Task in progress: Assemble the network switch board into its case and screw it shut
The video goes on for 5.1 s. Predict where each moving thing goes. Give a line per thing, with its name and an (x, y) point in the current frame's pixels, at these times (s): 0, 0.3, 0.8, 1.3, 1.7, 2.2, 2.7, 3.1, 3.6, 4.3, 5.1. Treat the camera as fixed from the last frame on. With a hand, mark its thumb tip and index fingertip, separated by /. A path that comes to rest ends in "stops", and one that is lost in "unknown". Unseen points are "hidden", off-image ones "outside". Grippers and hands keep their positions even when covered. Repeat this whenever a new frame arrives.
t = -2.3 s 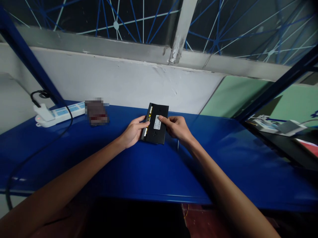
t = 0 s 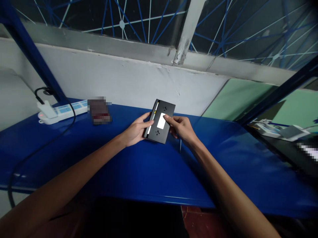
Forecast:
black network switch: (160, 122) (160, 122) (159, 121) (159, 122) (159, 123) (160, 120) (164, 120) (160, 122) (151, 126) (144, 136) (136, 133)
left hand: (156, 120)/(158, 113) (155, 120)/(158, 113) (156, 120)/(156, 111) (156, 121)/(158, 113) (157, 123)/(159, 114) (160, 130)/(157, 108) (161, 134)/(164, 110) (155, 133)/(157, 116) (154, 135)/(160, 131) (154, 130)/(156, 124) (141, 142)/(149, 126)
right hand: (164, 115)/(172, 127) (165, 115)/(172, 127) (164, 115)/(174, 127) (164, 115)/(172, 128) (163, 118)/(175, 132) (161, 117)/(165, 131) (156, 123)/(160, 125) (159, 125)/(168, 118) (158, 125)/(164, 120) (158, 120)/(163, 132) (179, 115)/(187, 117)

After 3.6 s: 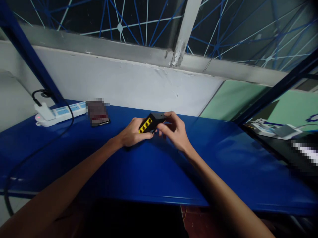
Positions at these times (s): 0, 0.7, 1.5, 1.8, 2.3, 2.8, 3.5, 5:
black network switch: (149, 127) (142, 137) (134, 134) (131, 136) (131, 137) (131, 137) (129, 136) (132, 137)
green and black screwdriver: (179, 143) (179, 143) (179, 143) (180, 135) (186, 118) (184, 118) (176, 119) (186, 114)
small screw: hidden hidden (166, 131) (166, 131) (166, 131) (167, 130) (156, 131) (161, 124)
left hand: (152, 136)/(158, 131) (152, 131)/(154, 125) (140, 143)/(147, 127) (136, 144)/(145, 132) (144, 149)/(149, 131) (147, 150)/(152, 130) (154, 136)/(154, 132) (150, 148)/(156, 122)
right hand: (156, 126)/(161, 120) (156, 120)/(161, 132) (177, 116)/(185, 118) (173, 127)/(182, 130) (189, 109)/(190, 113) (186, 111)/(189, 114) (179, 108)/(183, 112) (189, 103)/(191, 107)

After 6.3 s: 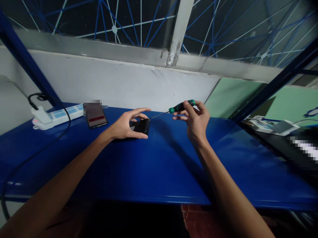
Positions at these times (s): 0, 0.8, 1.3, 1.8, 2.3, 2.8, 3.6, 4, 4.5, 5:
black network switch: (131, 130) (131, 129) (130, 131) (127, 136) (127, 136) (128, 135) (125, 136) stops
green and black screwdriver: (173, 110) (173, 110) (171, 115) (166, 124) (166, 128) (167, 126) (165, 129) stops
small screw: (150, 119) (149, 120) (148, 121) (146, 129) (146, 130) (147, 129) (145, 131) hidden hidden hidden
left hand: (147, 137)/(150, 110) (148, 137)/(150, 109) (148, 137)/(150, 111) (146, 144)/(151, 121) (147, 146)/(151, 123) (149, 146)/(151, 126) (146, 146)/(149, 125) stops
right hand: (184, 102)/(188, 105) (184, 101)/(187, 105) (180, 107)/(184, 108) (167, 119)/(171, 120) (171, 121)/(174, 127) (172, 129)/(176, 125) (170, 125)/(174, 130) (170, 127)/(174, 131) (169, 127)/(173, 132) (171, 124)/(176, 131)

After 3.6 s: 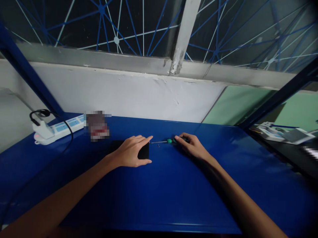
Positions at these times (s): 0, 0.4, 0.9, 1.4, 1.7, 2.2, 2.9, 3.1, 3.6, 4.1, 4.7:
right hand: (176, 137)/(179, 142) (176, 140)/(180, 142) (174, 139)/(179, 143) (177, 136)/(183, 143) (175, 141)/(178, 140) (174, 141)/(178, 141) (174, 141)/(179, 142) (174, 138)/(181, 148) stops

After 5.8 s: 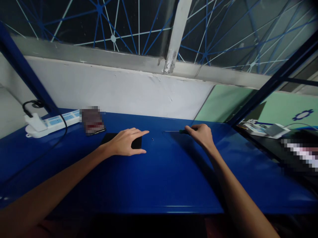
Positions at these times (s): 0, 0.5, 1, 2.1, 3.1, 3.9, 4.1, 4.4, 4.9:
black network switch: (122, 142) (122, 141) (122, 142) (122, 142) (127, 136) (125, 137) (122, 137) stops
green and black screwdriver: (182, 132) (182, 131) (168, 137) (166, 138) (168, 137) (165, 137) (163, 138) stops
small screw: (153, 140) (153, 140) (146, 139) (144, 139) (144, 139) (143, 139) (141, 139) (140, 141) hidden
left hand: (145, 152)/(149, 132) (146, 149)/(149, 131) (147, 142)/(145, 138) (145, 139)/(143, 141) (138, 146)/(145, 127) (139, 145)/(144, 127) (139, 143)/(143, 127) (138, 145)/(143, 130) (139, 145)/(143, 131)
right hand: (186, 127)/(189, 135) (186, 127)/(189, 134) (171, 131)/(176, 140) (170, 132)/(175, 140) (172, 131)/(179, 140) (169, 137)/(172, 135) (168, 140)/(171, 136) (166, 135)/(166, 138) (165, 137)/(169, 141)

